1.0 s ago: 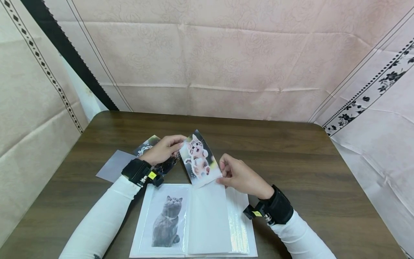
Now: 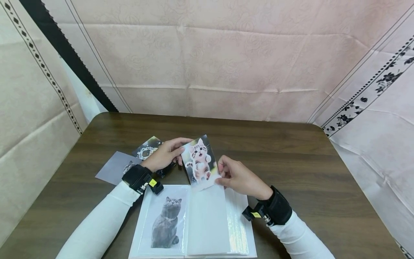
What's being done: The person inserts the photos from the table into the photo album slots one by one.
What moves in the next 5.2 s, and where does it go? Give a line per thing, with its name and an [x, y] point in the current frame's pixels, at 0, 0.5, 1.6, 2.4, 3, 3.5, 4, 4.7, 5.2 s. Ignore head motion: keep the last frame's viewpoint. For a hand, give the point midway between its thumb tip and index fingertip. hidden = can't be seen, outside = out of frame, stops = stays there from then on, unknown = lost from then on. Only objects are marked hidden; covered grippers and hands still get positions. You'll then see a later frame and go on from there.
kitten photo: [200, 163] [201, 164] [203, 170] [204, 176] [205, 179] [205, 183] [205, 186] [206, 192] [206, 198]
left hand: [188, 144] [190, 146] [193, 150] [194, 155] [195, 157] [196, 160] [196, 162] [197, 167] [199, 171]

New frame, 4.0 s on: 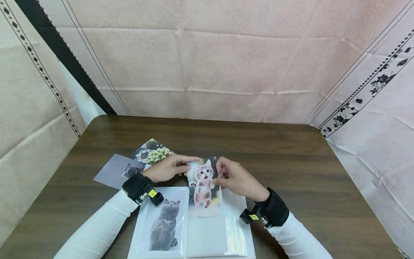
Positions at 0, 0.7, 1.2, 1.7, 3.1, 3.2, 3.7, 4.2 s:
kitten photo: [204, 187] [205, 193] [205, 200] [206, 204] [207, 212] stops
left hand: [194, 163] [196, 168] [197, 172] [198, 176] [200, 183] stops

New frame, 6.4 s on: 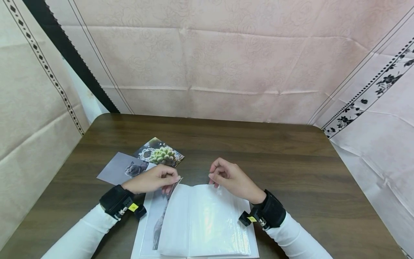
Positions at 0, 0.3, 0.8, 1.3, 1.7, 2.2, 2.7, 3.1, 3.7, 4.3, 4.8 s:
left hand: [175, 183] [171, 184] [166, 189] [162, 189] [161, 191] [162, 191] stops
right hand: [209, 176] [209, 176] [208, 179] [208, 184] [200, 183] [183, 176] [174, 158] [169, 151] [159, 147] [159, 151] [163, 150]

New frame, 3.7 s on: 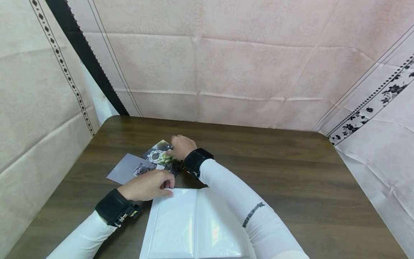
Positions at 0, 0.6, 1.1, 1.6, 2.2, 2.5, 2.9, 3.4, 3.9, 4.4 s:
green succulent photo: [166, 159] [165, 159] [170, 156] [185, 152] [195, 150] [195, 151] [195, 152] [197, 157] [197, 158] [197, 160]
right hand: [168, 149] [167, 153] [171, 152] [184, 144] [198, 143] [200, 145] [202, 148] [204, 154] stops

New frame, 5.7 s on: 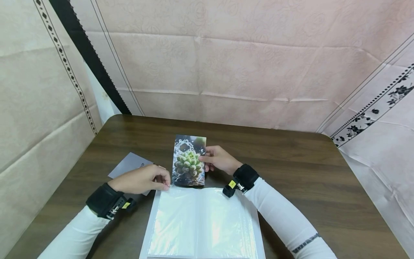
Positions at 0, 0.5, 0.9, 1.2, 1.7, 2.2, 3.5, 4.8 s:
green succulent photo: [189, 160] [186, 163] [184, 163] [183, 163] [183, 165] [183, 166] [181, 168] [182, 170]
right hand: [198, 160] [195, 161] [195, 162] [194, 162] [193, 164] [192, 165] [192, 168] [184, 147]

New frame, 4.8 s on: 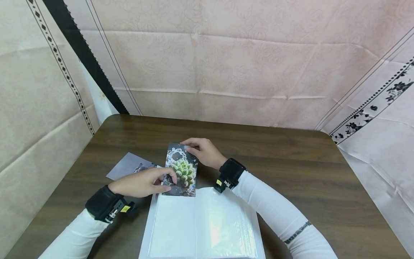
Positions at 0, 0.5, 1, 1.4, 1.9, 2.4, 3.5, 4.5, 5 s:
green succulent photo: [180, 170] [181, 172] [182, 174] [182, 175] [182, 178] [181, 180] [180, 187] [179, 192] [179, 196]
right hand: [182, 147] [183, 149] [185, 150] [185, 152] [185, 154] [184, 157] [183, 163] [182, 168] [181, 171]

